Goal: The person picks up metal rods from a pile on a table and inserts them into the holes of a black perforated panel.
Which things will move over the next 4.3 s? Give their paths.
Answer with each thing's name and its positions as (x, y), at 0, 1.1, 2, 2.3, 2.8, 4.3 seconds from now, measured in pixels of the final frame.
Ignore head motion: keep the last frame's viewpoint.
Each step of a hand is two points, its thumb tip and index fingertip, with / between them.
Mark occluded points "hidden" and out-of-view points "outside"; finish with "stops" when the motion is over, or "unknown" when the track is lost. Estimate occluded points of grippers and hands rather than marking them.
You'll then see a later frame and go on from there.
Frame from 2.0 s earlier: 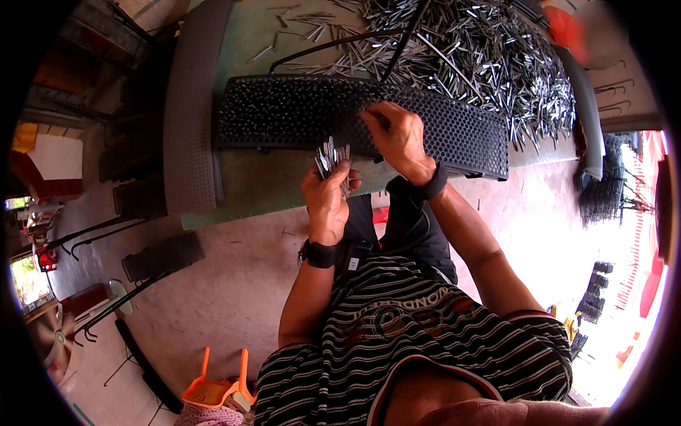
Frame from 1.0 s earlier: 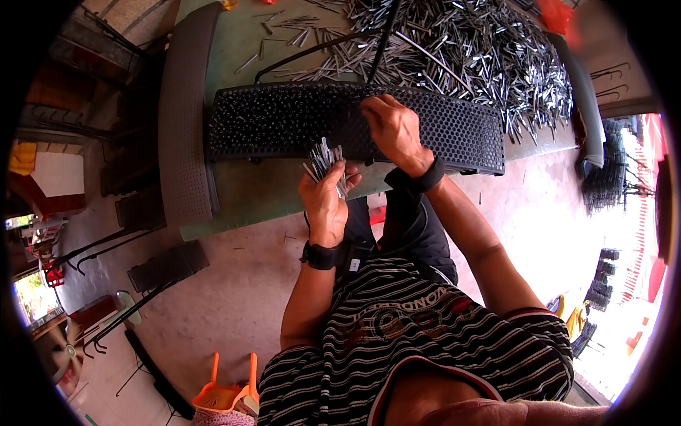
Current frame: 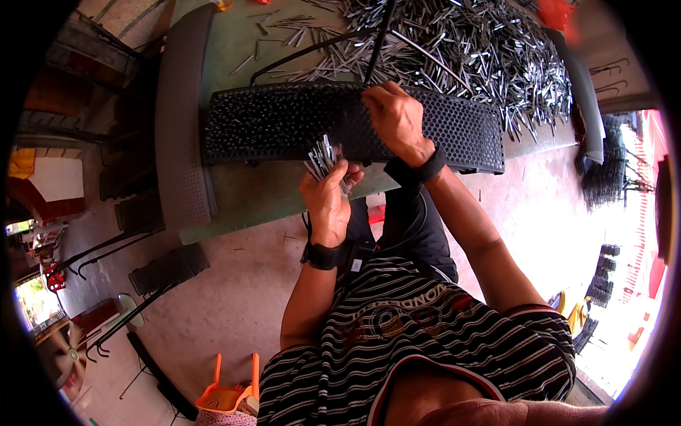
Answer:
bundle of thin metal rods: (326, 161) (325, 165) (321, 167) (330, 166) (315, 169) (319, 176)
left hand: (343, 159)/(337, 151) (339, 162)/(335, 158) (333, 162)/(330, 161) (343, 162)/(340, 156) (329, 164)/(328, 159) (333, 171)/(334, 169)
right hand: (367, 100)/(369, 96) (353, 134)/(356, 128) (360, 114)/(363, 110) (351, 140)/(354, 135) (354, 115)/(357, 108) (349, 120)/(349, 115)

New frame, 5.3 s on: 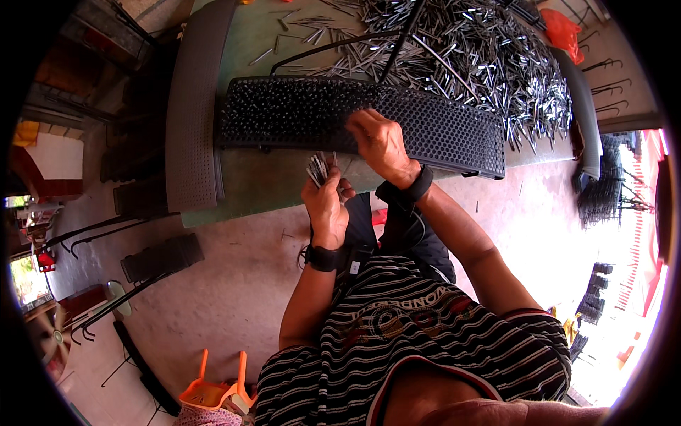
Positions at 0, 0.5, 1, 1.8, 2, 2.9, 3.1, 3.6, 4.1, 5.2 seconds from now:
bundle of thin metal rods: (320, 171) (322, 170) (320, 172) (323, 169) (319, 171) (345, 156) (356, 155) (351, 145) (351, 143) (361, 138)
left hand: (336, 167)/(334, 162) (340, 168)/(334, 158) (335, 169)/(330, 159) (338, 167)/(335, 160) (334, 169)/(331, 161) (361, 158)/(361, 151) (370, 156)/(371, 151) (364, 147)/(362, 142) (366, 144)/(364, 136) (374, 139)/(373, 137)
right hand: (354, 124)/(355, 120) (362, 125)/(364, 118) (351, 132)/(349, 128) (354, 129)/(357, 122) (347, 131)/(349, 125) (364, 149)/(362, 145) (377, 141)/(374, 142) (406, 88)/(409, 83) (388, 110)/(389, 108) (400, 98)/(396, 95)

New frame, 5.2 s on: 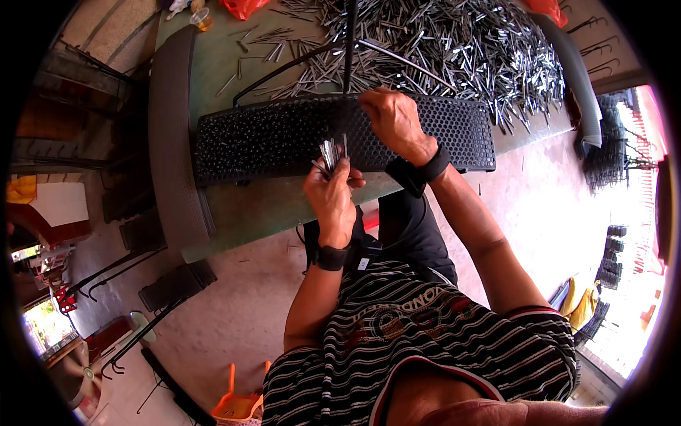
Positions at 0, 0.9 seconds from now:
right hand: (368, 106)/(363, 103) (360, 118)/(362, 127)

